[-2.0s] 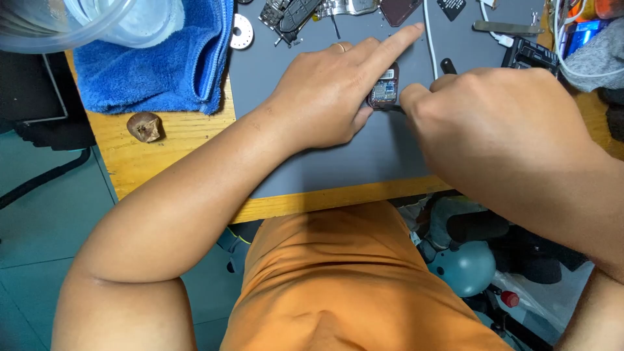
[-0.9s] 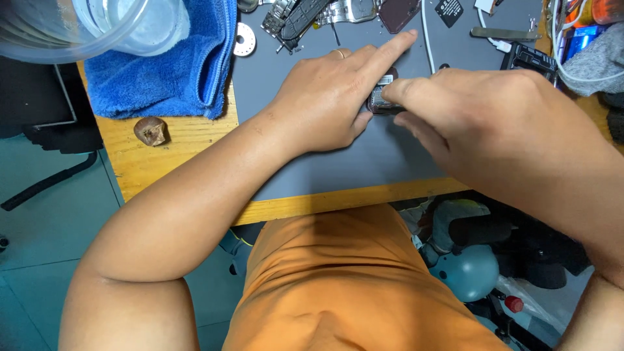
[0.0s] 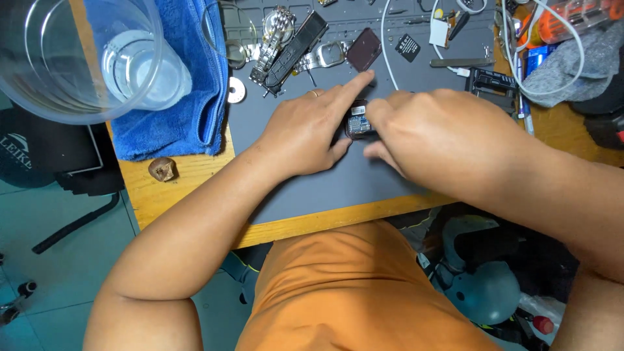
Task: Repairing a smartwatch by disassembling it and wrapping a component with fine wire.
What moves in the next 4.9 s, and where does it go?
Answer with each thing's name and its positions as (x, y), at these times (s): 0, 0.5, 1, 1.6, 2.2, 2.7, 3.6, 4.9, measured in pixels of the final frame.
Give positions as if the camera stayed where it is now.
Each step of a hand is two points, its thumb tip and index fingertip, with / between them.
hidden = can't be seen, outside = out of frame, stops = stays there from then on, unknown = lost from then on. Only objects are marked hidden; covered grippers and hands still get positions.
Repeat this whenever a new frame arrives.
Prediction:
left hand: (348, 142)/(369, 73) (350, 141)/(370, 75) (348, 140)/(370, 76) (349, 136)/(368, 77) (349, 139)/(369, 80) (348, 138)/(368, 79) (344, 140)/(360, 76) (342, 148)/(360, 84)
right hand: (372, 154)/(396, 124) (393, 137)/(395, 137) (373, 148)/(412, 136) (389, 154)/(366, 156) (371, 140)/(374, 118) (396, 140)/(383, 140) (397, 151)/(383, 139) (390, 145)/(390, 142)

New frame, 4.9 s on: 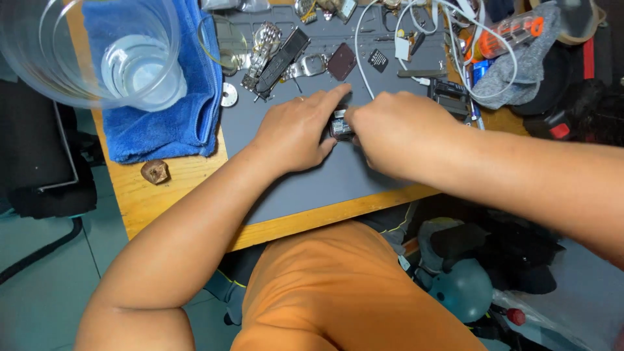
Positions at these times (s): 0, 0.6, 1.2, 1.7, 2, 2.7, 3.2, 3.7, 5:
rose-gold smartwatch body: (340, 125) (364, 94) (349, 85) (339, 57) (341, 52) (354, 56) (356, 58) (357, 60) (359, 65)
small black battery: (377, 60) (377, 60) (377, 60) (367, 75) (362, 91) (344, 80) (344, 79) (344, 84) (347, 89)
black tweezers: hidden (434, 101) (441, 108) (447, 113) stops
left hand: (329, 145)/(343, 87) (357, 120)/(357, 69) (352, 111)/(349, 61) (348, 79)/(327, 27) (343, 79)/(329, 29) (349, 84)/(343, 31) (339, 84)/(341, 39) (346, 82)/(347, 36) (353, 71)/(356, 34)
right hand: (373, 136)/(372, 135) (445, 116)/(444, 105) (393, 63)/(396, 39) (396, 64)/(402, 60) (387, 75)/(387, 76) (360, 74)/(368, 55) (361, 69)/(369, 52) (366, 63)/(372, 53) (363, 67)/(361, 63)

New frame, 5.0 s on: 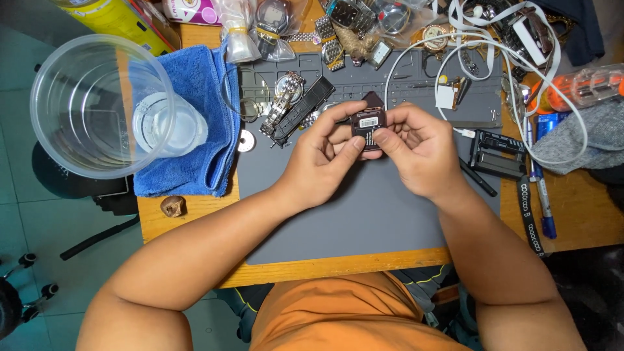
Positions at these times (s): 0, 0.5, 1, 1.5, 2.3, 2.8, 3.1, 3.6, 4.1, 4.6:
rose-gold smartwatch body: (369, 129) (367, 127) (367, 125) (367, 129) (304, 85) (319, 101) (322, 101) (321, 103) (321, 103) (337, 114)
small black battery: (369, 139) (367, 137) (367, 133) (366, 136) (312, 92) (324, 109) (331, 109) (330, 112) (331, 113) (341, 122)
dark brown watch back cover: (372, 99) (372, 99) (372, 99) (372, 99) (372, 99) (371, 117) (371, 113) (368, 114) (369, 120) (406, 124)
left hand: (359, 137)/(366, 100) (357, 136)/(366, 99) (344, 129)/(359, 95) (345, 128)/(363, 97) (305, 95)/(300, 88) (324, 110)/(318, 106) (327, 110)/(321, 106) (324, 109)/(321, 102) (325, 109)/(324, 89) (332, 117)/(340, 97)
right hand: (375, 130)/(375, 125) (383, 131)/(377, 128) (384, 126)/(377, 126) (383, 130)/(377, 130) (394, 111)/(393, 92) (373, 119)/(376, 88) (385, 108)/(384, 99) (389, 113)/(389, 111) (389, 121)/(385, 120) (419, 114)/(428, 112)

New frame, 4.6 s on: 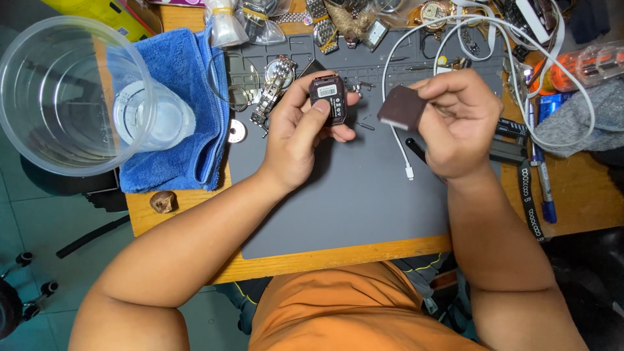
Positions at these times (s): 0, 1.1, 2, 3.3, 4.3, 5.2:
rose-gold smartwatch body: (329, 99) (358, 127) (358, 128) (358, 120) (368, 130) (368, 108)
dark brown watch back cover: (402, 108) (361, 119) (359, 122) (363, 113) (378, 127) hidden
left hand: (323, 103)/(331, 81) (366, 147)/(358, 86) (362, 140)/(369, 102) (345, 109)/(363, 117) (361, 135)/(369, 118) (342, 114)/(356, 106)
right hand: (415, 97)/(425, 94) (375, 116)/(376, 101) (372, 119)/(378, 102) (366, 141)/(375, 137) (372, 134)/(376, 117) (368, 138)/(396, 80)

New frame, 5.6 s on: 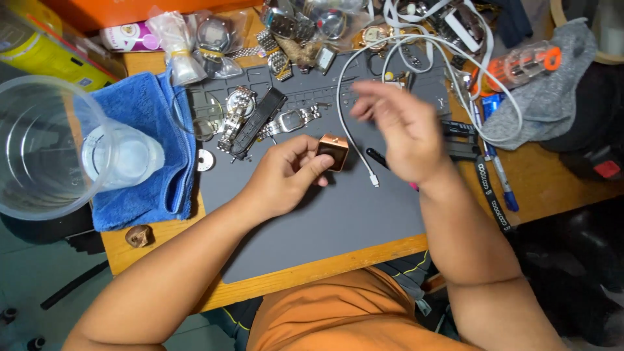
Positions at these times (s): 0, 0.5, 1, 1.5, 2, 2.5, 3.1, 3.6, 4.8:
rose-gold smartwatch body: (332, 153) (399, 173) (435, 198) (369, 201) (380, 190) (387, 185) (386, 181) (385, 178) (362, 148)
white charging cable: (421, 38) (421, 38) (421, 38) (421, 38) (493, 8) (486, 21) (512, 23) (507, 24) (460, 30)
left hand: (328, 158)/(330, 157) (395, 184)/(390, 173) (427, 206)/(432, 193) (369, 211)/(382, 197) (381, 198)/(390, 186) (388, 196)/(396, 184) (386, 191)/(395, 181) (386, 188)/(394, 179) (368, 148)/(379, 135)
right hand: (379, 101)/(354, 86) (448, 127)/(469, 66) (423, 131)/(414, 107) (388, 168)/(379, 149) (485, 54)/(467, 48) (491, 51)/(479, 44) outside/(542, 0) outside outside

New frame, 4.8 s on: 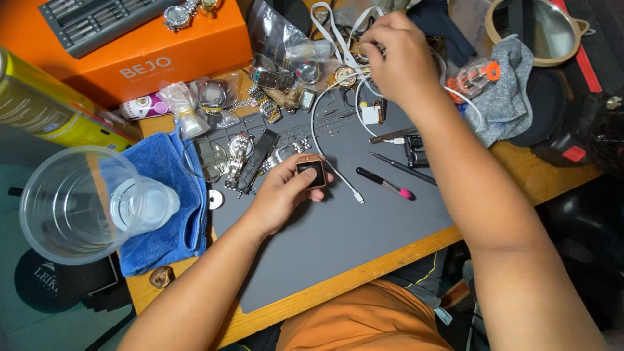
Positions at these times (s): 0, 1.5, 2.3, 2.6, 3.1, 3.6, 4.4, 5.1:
rose-gold smartwatch body: (311, 174) (289, 163) (314, 169) (293, 157) (289, 160) (292, 162) (273, 158) (258, 153)
thin yellow rubber band: hidden (334, 161) (334, 160) (323, 160) (314, 159) (312, 161) (308, 165) (319, 160)
left hand: (314, 172)/(325, 160) (289, 159)/(298, 156) (317, 170)/(325, 164) (294, 152)/(305, 151) (292, 154)/(303, 149) (296, 159)/(301, 149) (295, 158)/(286, 147) (280, 151)/(271, 139)
right hand: (367, 43)/(363, 40) (347, 149)/(355, 169) (351, 136)/(344, 136) (334, 146)/(335, 141) (324, 159)/(333, 149) (318, 157)/(313, 157) (320, 163)/(316, 163) (350, 128)/(334, 117)

